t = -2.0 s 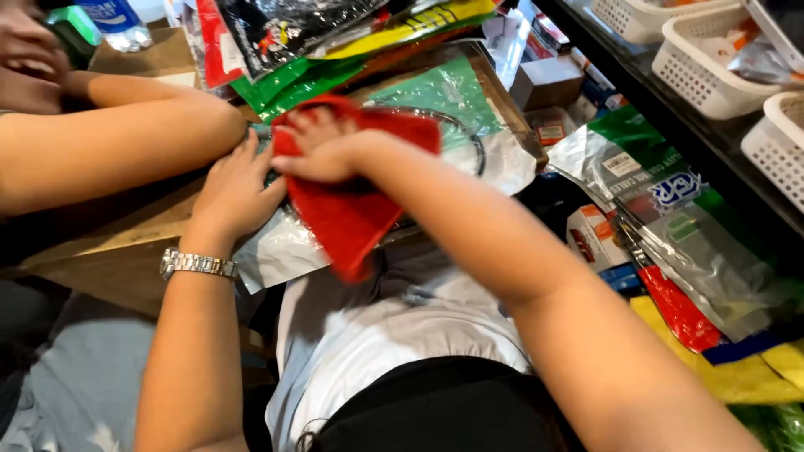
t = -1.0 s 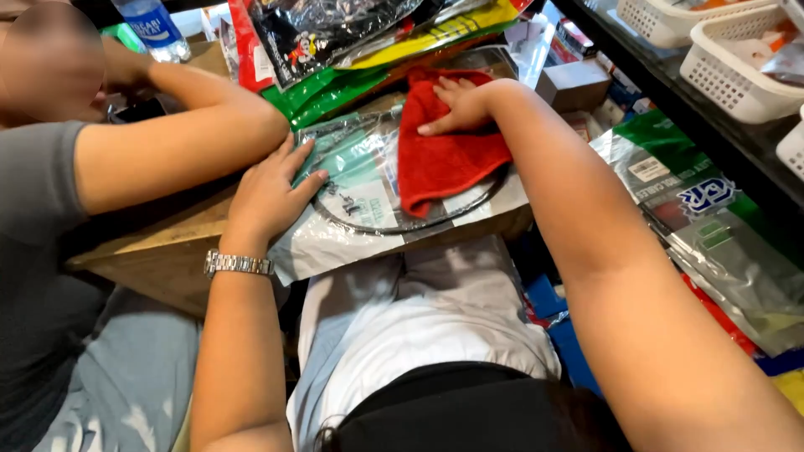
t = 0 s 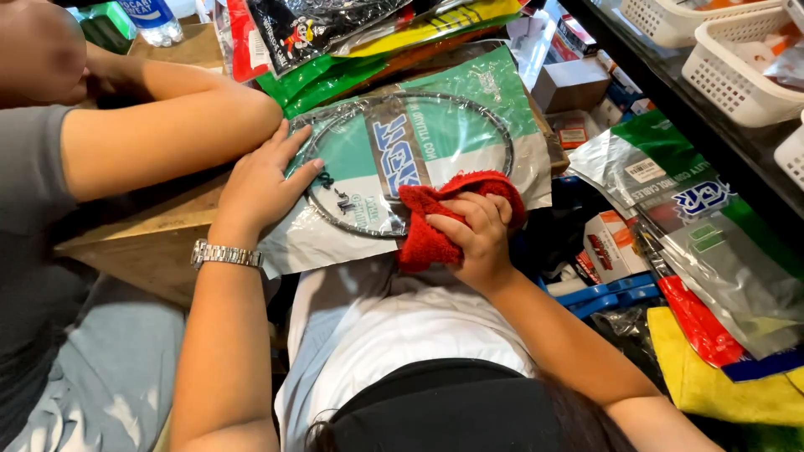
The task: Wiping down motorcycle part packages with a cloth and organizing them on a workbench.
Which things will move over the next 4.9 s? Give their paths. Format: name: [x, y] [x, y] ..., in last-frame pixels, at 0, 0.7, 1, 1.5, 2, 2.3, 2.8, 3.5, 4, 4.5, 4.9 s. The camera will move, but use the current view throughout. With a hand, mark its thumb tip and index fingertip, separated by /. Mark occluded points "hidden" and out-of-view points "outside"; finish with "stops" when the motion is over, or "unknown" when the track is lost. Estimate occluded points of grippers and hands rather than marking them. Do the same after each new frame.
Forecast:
red cloth: [455, 218] [455, 219] [454, 221] [454, 220] [454, 219] [458, 213] [507, 211] [642, 88] [468, 59] [454, 102] [452, 102]
green and silver cable package: [404, 163] [404, 163] [404, 163] [404, 163] [404, 163] [408, 163] [426, 185] [433, 152] [399, 130] [431, 152] [430, 149]
left hand: [318, 163]/[308, 127] [319, 163]/[309, 127] [319, 162]/[309, 126] [319, 163]/[309, 125] [318, 163]/[311, 129] [320, 168]/[316, 134] [351, 190]/[344, 164] [359, 281]/[357, 233] [327, 215]/[332, 217] [300, 192]/[211, 145] [340, 131]/[274, 70]
right hand: [427, 237]/[423, 218] [427, 238]/[422, 219] [426, 239]/[422, 220] [427, 235]/[420, 220] [429, 234]/[420, 217] [425, 234]/[431, 212] [495, 248]/[485, 213] [628, 53]/[677, 23] [487, 34]/outside [452, 102]/[442, 65] [452, 104]/[446, 69]

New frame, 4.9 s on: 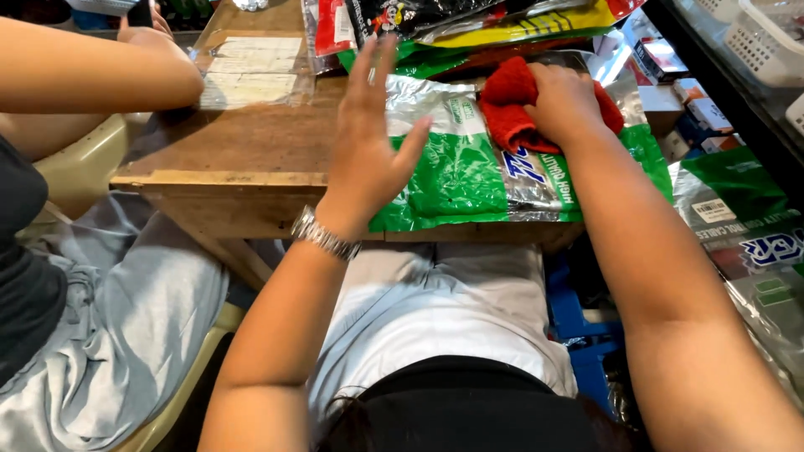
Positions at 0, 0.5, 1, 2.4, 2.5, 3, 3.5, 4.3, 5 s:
red cloth: [530, 104] [532, 103] [532, 105] [517, 117] [519, 115] [511, 122] [444, 165] [565, 107] [436, 127]
left hand: [431, 116]/[388, 44] [435, 155]/[414, 119] [441, 152]/[417, 123] [439, 153]/[418, 123] [440, 153]/[419, 122] [437, 138]/[416, 122] [437, 133]/[414, 121] [441, 152]/[412, 119] [441, 147]/[428, 97]
right hand: [530, 106]/[531, 70] [529, 103]/[533, 70] [526, 107]/[531, 73] [498, 114]/[529, 79] [497, 115]/[525, 78] [484, 125]/[512, 84] [418, 185]/[435, 109] [544, 105]/[595, 76] [414, 142]/[414, 98]

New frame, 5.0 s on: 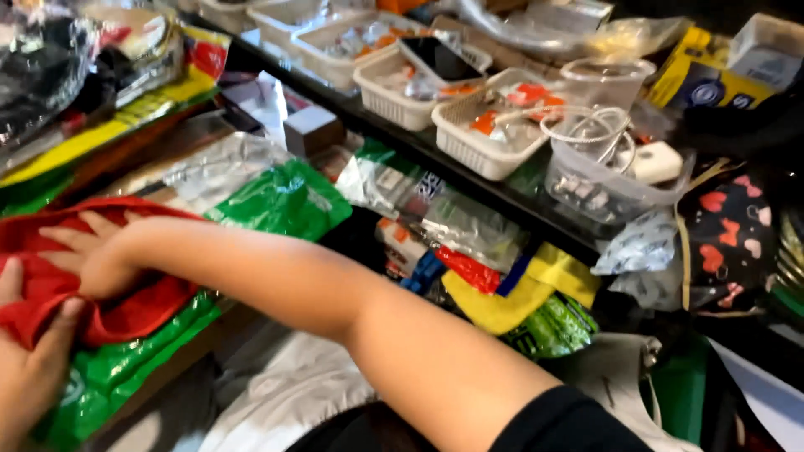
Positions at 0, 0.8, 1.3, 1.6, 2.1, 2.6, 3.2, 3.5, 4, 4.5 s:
red cloth: [94, 270] [163, 262] [193, 285] [216, 244] [234, 216] [168, 270] [73, 263] [96, 262] [254, 193] [149, 280]
left hand: [72, 308]/[13, 267] [140, 296]/[102, 248] [78, 338]/[55, 283] [77, 314]/[50, 282] [89, 314]/[42, 282] [30, 302]/[23, 264] [10, 302]/outside [67, 309]/[7, 256] [82, 314]/[43, 275] [20, 303]/outside
right hand: [67, 302]/[41, 254] [141, 294]/[113, 243] [164, 296]/[210, 254] [178, 255]/[225, 205] [220, 221]/[243, 176] [140, 318]/[132, 241] [25, 250]/[46, 244] [85, 264]/[42, 270] [259, 207]/[252, 174] [163, 308]/[140, 229]

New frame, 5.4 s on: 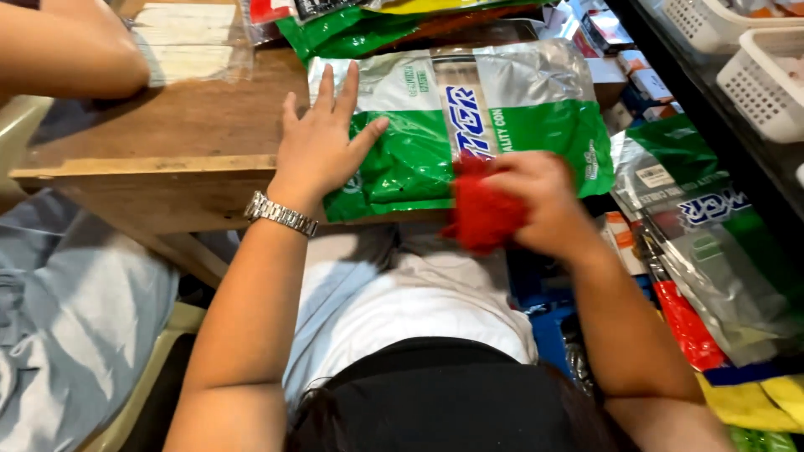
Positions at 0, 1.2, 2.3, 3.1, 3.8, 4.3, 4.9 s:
red cloth: [487, 203] [535, 156] [531, 153] [531, 152] [468, 100] [443, 74] [421, 119]
left hand: [382, 121]/[352, 65] [386, 127]/[367, 99] [388, 130]/[364, 96] [387, 130]/[363, 97] [387, 131]/[362, 94] [391, 131]/[362, 95] [365, 106]/[348, 80]
right hand: [512, 222]/[484, 187] [510, 176]/[545, 120] [517, 165]/[541, 142] [518, 163]/[546, 137] [445, 105]/[498, 78] [418, 68]/[474, 55] [386, 120]/[421, 112]

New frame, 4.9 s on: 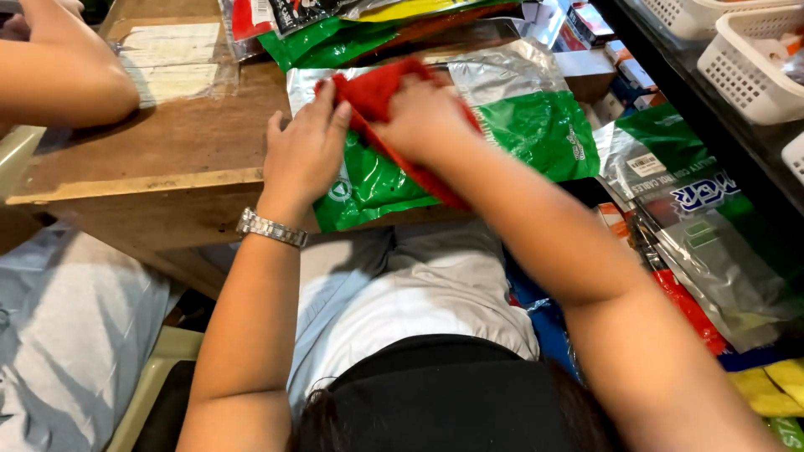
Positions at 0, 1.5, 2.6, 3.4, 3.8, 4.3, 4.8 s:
red cloth: [404, 119] [620, 230] [468, 271] [609, 217] [632, 199] [646, 194] [683, 185]
green and silver cable package: [442, 136] [491, 174] [450, 105] [570, 105] [727, 203] stops
left hand: [344, 109]/[328, 84] [335, 188]/[349, 226] [379, 184]/[411, 178] [392, 370]/[416, 339] [419, 335]/[439, 311] stops
right hand: [370, 122]/[405, 112] [598, 169]/[584, 152] [485, 207]/[437, 172] [637, 144]/[599, 134] [719, 181]/[699, 156] [726, 191]/[702, 179] [746, 217]/[739, 189]

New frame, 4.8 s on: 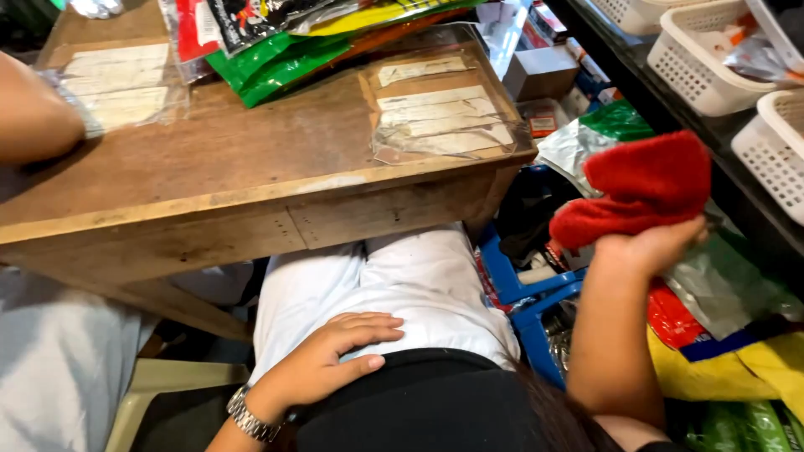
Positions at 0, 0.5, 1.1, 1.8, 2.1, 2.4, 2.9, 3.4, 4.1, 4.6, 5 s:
red cloth: [638, 188] [543, 148] [472, 156] [620, 116] [403, 143] [402, 138] [362, 121] [318, 114] [332, 111] [394, 84] [403, 81]
black package with cartoon logo: [270, 16] [270, 16] [299, 31] [330, 124] [345, 170] [343, 187] [334, 185] stops
left hand: [380, 363]/[400, 339] [304, 101]/[312, 87] [319, 102]/[282, 50] [359, 292]/[351, 227] [352, 327]/[361, 280] [321, 206]/[303, 168] [323, 205]/[302, 183] [330, 204]/[266, 149] [329, 201]/[277, 152] [329, 202]/[294, 160] [330, 202]/[296, 161]
right hand: [699, 217]/[691, 189] [587, 171]/[590, 151] [467, 178]/[469, 155] [662, 162]/[674, 123] [413, 166]/[412, 143] [390, 172]/[392, 110] [352, 157]/[359, 97] [319, 152]/[302, 104] [333, 154]/[320, 87] [385, 118]/[388, 68] [383, 108]/[391, 66]

